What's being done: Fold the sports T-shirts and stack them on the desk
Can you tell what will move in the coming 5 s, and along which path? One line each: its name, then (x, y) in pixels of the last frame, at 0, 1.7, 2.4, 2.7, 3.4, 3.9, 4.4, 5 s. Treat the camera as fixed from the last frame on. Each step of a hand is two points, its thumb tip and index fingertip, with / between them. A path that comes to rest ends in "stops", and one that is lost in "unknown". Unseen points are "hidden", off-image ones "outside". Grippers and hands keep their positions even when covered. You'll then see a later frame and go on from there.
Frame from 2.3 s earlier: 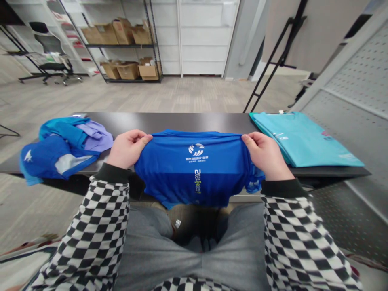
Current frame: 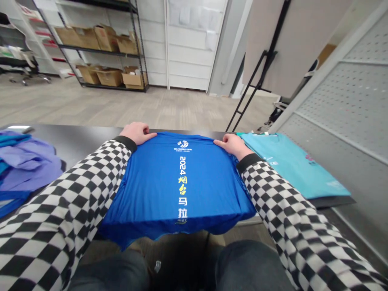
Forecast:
royal blue 2024 marathon T-shirt: (181, 186) (158, 184) (171, 189) (171, 187) (172, 186) (175, 189) stops
right hand: (213, 140)/(222, 144) (223, 150)/(233, 155) (218, 140)/(215, 141) (212, 146)/(213, 143) (224, 145)/(226, 149) (228, 145)/(228, 147) (225, 144)/(224, 146) (215, 142)/(215, 144)

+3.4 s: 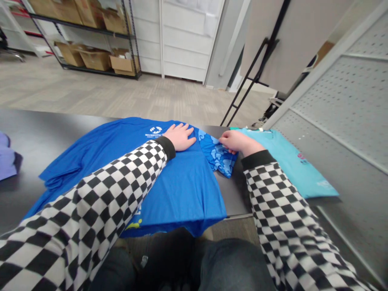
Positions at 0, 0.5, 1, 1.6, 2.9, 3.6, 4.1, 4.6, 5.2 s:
royal blue 2024 marathon T-shirt: (159, 183) (161, 187) (164, 186) (162, 187) (146, 177) (150, 177) (149, 178) (150, 178) (151, 175)
left hand: (197, 138)/(193, 129) (208, 151)/(208, 140) (208, 152)/(208, 139) (199, 140)/(194, 129) (99, 156)/(107, 149) (42, 153)/(45, 152) (51, 154)/(42, 147) (59, 151)/(35, 149) unknown
right hand: (217, 140)/(218, 144) (221, 140)/(221, 143) (217, 140)/(217, 142) (207, 137)/(207, 139) (202, 139)/(197, 134) stops

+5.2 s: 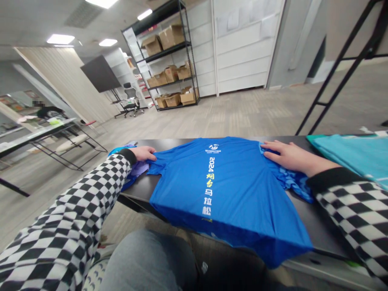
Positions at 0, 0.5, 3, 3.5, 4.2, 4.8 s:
royal blue 2024 marathon T-shirt: (211, 183) (211, 182) (212, 193) (212, 196) (215, 197) (216, 194)
right hand: (264, 152)/(259, 147) (264, 153)/(258, 147) (324, 230)/(304, 214) (290, 235)/(277, 209) (294, 231)/(290, 209) (309, 241)/(297, 211)

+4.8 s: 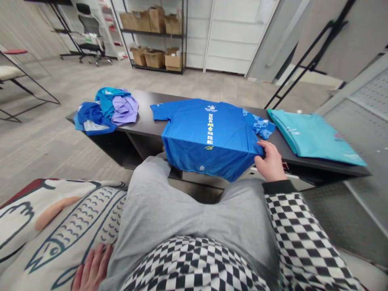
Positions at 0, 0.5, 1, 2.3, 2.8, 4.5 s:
left hand: (112, 282)/(121, 251) (127, 178)/(128, 170) (163, 140)/(167, 133) (164, 141)/(163, 137) (155, 142)/(155, 138) (178, 165)/(171, 170)
right hand: (256, 156)/(255, 143) (257, 158)/(255, 145) (257, 156)/(255, 146) (261, 156)/(260, 154) (265, 157)/(262, 156) (235, 174)/(233, 177)

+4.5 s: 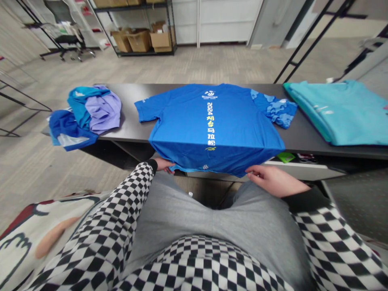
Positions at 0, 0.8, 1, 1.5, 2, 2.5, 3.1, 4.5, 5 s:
royal blue 2024 marathon T-shirt: (211, 129) (211, 129) (210, 129) (210, 129) (211, 129) (211, 127) (209, 128) (207, 137) (203, 135)
left hand: (180, 165)/(174, 171) (177, 174)/(171, 173) (178, 174)/(172, 174) (176, 176)/(171, 175) unknown
right hand: (248, 174)/(245, 176) (248, 173)/(246, 174) (248, 173)/(245, 174) (248, 173)/(245, 174) (248, 174)/(244, 176) (245, 172)/(241, 175) (282, 102)/(274, 101) (229, 93)/(228, 88) (234, 88)/(234, 80)

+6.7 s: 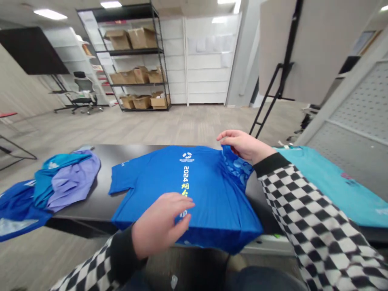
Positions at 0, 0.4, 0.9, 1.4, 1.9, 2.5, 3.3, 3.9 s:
royal blue 2024 marathon T-shirt: (185, 188) (172, 199) (176, 193) (177, 202) (166, 192) (170, 195) stops
left hand: (191, 217)/(199, 210) (149, 268)/(162, 264) (170, 216)/(181, 211) (186, 185)/(195, 188) (184, 221)/(189, 218) (210, 239)/(206, 255) (196, 234)/(192, 253) (193, 237)/(191, 245)
right hand: (218, 145)/(218, 141) (164, 161)/(167, 159) (209, 155)/(206, 152) unknown

